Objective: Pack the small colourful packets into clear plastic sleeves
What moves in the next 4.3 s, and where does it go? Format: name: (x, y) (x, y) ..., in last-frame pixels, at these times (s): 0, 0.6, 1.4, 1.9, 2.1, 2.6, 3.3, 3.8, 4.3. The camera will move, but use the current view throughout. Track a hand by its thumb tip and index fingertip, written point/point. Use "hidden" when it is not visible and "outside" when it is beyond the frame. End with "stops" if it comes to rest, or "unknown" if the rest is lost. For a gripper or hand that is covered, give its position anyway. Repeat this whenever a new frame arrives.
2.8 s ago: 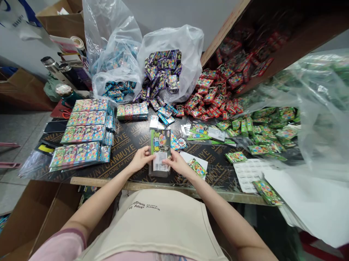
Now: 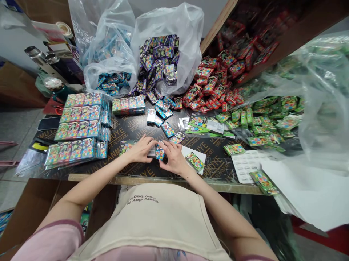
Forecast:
clear sleeve with green header: (139, 149) (140, 148) (143, 149) (145, 148) (144, 147) (142, 149) (148, 141) (150, 142) (151, 145)
purple packet: (178, 138) (178, 138) (170, 139) (163, 144) hidden hidden hidden hidden hidden
red packet: (178, 103) (178, 103) (178, 103) (178, 103) (178, 103) (183, 96) (171, 138) hidden hidden
green packet: (234, 149) (234, 149) (234, 149) (234, 149) (234, 149) (234, 149) (234, 149) (234, 149) (206, 137)
left hand: (151, 159)/(158, 143) (150, 159)/(157, 141) (152, 156)/(154, 138) (158, 157)/(158, 137) (159, 154)/(157, 133) (157, 156)/(160, 138) (163, 150)/(162, 123) (162, 148)/(164, 129) (164, 152)/(164, 130)
right hand: (161, 158)/(158, 142) (161, 160)/(157, 141) (167, 146)/(174, 125) (162, 154)/(166, 132) (161, 151)/(158, 140) (177, 109)/(175, 99) (172, 147)/(168, 134) (199, 140)/(210, 128) (204, 140)/(218, 125)

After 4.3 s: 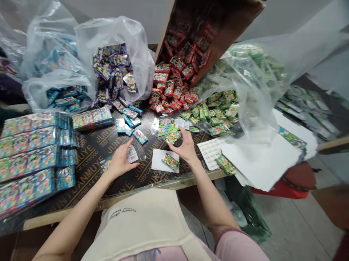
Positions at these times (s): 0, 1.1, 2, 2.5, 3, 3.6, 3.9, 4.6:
clear sleeve with green header: (121, 159) (111, 163) (122, 173) (122, 174) (126, 172) (128, 170) stops
green packet: (173, 137) (139, 156) hidden hidden hidden hidden hidden hidden
green packet: (171, 162) (171, 162) (171, 162) (171, 162) (171, 162) (167, 158) (174, 158) (187, 153)
left hand: (137, 161)/(132, 139) (134, 167)/(126, 138) (121, 151)/(120, 148) (124, 151)/(122, 148) (125, 152)/(124, 150) (127, 151)/(128, 151) (150, 161)/(151, 157) (162, 173)/(158, 155)
right hand: (171, 141)/(179, 125) (140, 165)/(132, 152) (133, 149)/(136, 142) (132, 148)/(132, 148) (131, 148)/(132, 150) (154, 160)/(156, 143) (171, 160)/(172, 147) (175, 161)/(175, 148)

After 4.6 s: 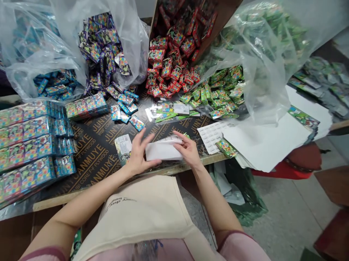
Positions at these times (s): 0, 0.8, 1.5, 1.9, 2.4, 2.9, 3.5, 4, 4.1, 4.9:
clear sleeve with green header: (126, 152) (126, 152) (126, 152) (126, 152) (126, 152) (126, 152) (126, 152) (126, 152) (126, 154) (123, 159)
green packet: (186, 137) (186, 137) hidden hidden (190, 135) (186, 139) (180, 145) stops
white sticker sheet: (164, 149) (158, 135) (157, 141) (159, 149) (166, 148) (164, 150) (165, 149) (165, 149) (164, 149) (157, 152)
left hand: (159, 157)/(156, 140) (150, 142)/(143, 131) (152, 142)/(148, 135) (150, 141)/(146, 142) (155, 140)/(153, 144) (156, 142)/(154, 143) (156, 141)/(155, 143) (145, 138)/(144, 136) (132, 137)/(131, 134) (121, 143)/(122, 141)
right hand: (173, 145)/(173, 132) (169, 142)/(169, 135) (166, 140)/(165, 138) (169, 137)/(171, 142) (187, 138)/(194, 126) (163, 141)/(163, 133) (161, 137)/(156, 129) (161, 138)/(156, 131) (159, 137)/(155, 132) (120, 140)/(124, 140)

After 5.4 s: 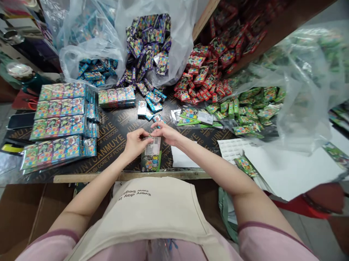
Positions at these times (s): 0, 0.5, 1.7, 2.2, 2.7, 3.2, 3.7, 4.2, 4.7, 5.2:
clear sleeve with green header: (152, 154) (139, 145) (139, 145) (139, 145) (139, 145) (144, 146) (156, 157) (155, 157) (154, 155) (116, 96)
left hand: (151, 138)/(148, 137) (174, 146)/(172, 144) (176, 146)/(175, 148) (174, 147)/(178, 144) (172, 152)/(174, 147) (157, 154)/(163, 145) (157, 144)/(157, 139) (160, 143)/(156, 140) (158, 151)/(156, 146) (128, 99)/(130, 86)
right hand: (152, 133)/(153, 126) (179, 145)/(179, 145) (179, 146)/(178, 147) (180, 147)/(180, 148) (181, 149)/(178, 151) (184, 145)/(181, 146) (160, 139)/(165, 139) (157, 140)/(161, 140) (159, 130)/(160, 126) (162, 127)/(161, 126)

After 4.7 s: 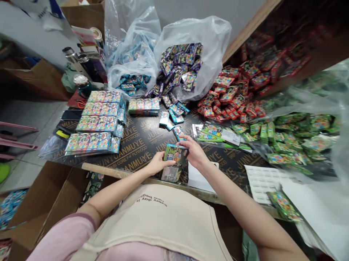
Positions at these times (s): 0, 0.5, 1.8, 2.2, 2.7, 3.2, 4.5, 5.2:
clear sleeve with green header: (172, 162) (144, 105) stops
clear sleeve with green header: (217, 135) (217, 135) (167, 152) (165, 155) (170, 150) (175, 154) (173, 162) (164, 158)
left hand: (176, 160)/(174, 155) (154, 108)/(157, 98) (172, 140)/(181, 141) (172, 150)/(176, 145) (168, 138)/(162, 147) (173, 155)/(173, 148) (173, 146)/(174, 145) (160, 141)/(158, 140)
right hand: (180, 140)/(181, 137) (183, 138)/(181, 137) (178, 134)/(181, 127) (174, 147)/(173, 132) (172, 143)/(170, 137) (177, 146)/(180, 140) (184, 145)/(183, 145) (183, 140)/(188, 127)

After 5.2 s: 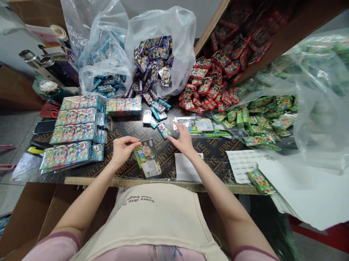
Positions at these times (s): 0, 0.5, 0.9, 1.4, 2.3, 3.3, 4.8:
clear sleeve with green header: (147, 159) (134, 154) (132, 151) (136, 146) (134, 151) (138, 147) (135, 149)
blue packet: (164, 130) (161, 135) (162, 135) (154, 146) hidden hidden hidden
red packet: hidden hidden hidden hidden (177, 115) (158, 146) hidden
left hand: (140, 143)/(139, 142) (140, 166)/(150, 148) (145, 159)/(149, 144) (148, 155)/(152, 132) (155, 150)/(152, 136) (145, 156)/(147, 131) (159, 138)/(157, 140)
right hand: (166, 138)/(169, 124) (164, 141)/(160, 128) (163, 145)/(163, 129) (157, 156)/(154, 139) (176, 122)/(181, 114) (155, 158)/(154, 136) (160, 155)/(161, 136)

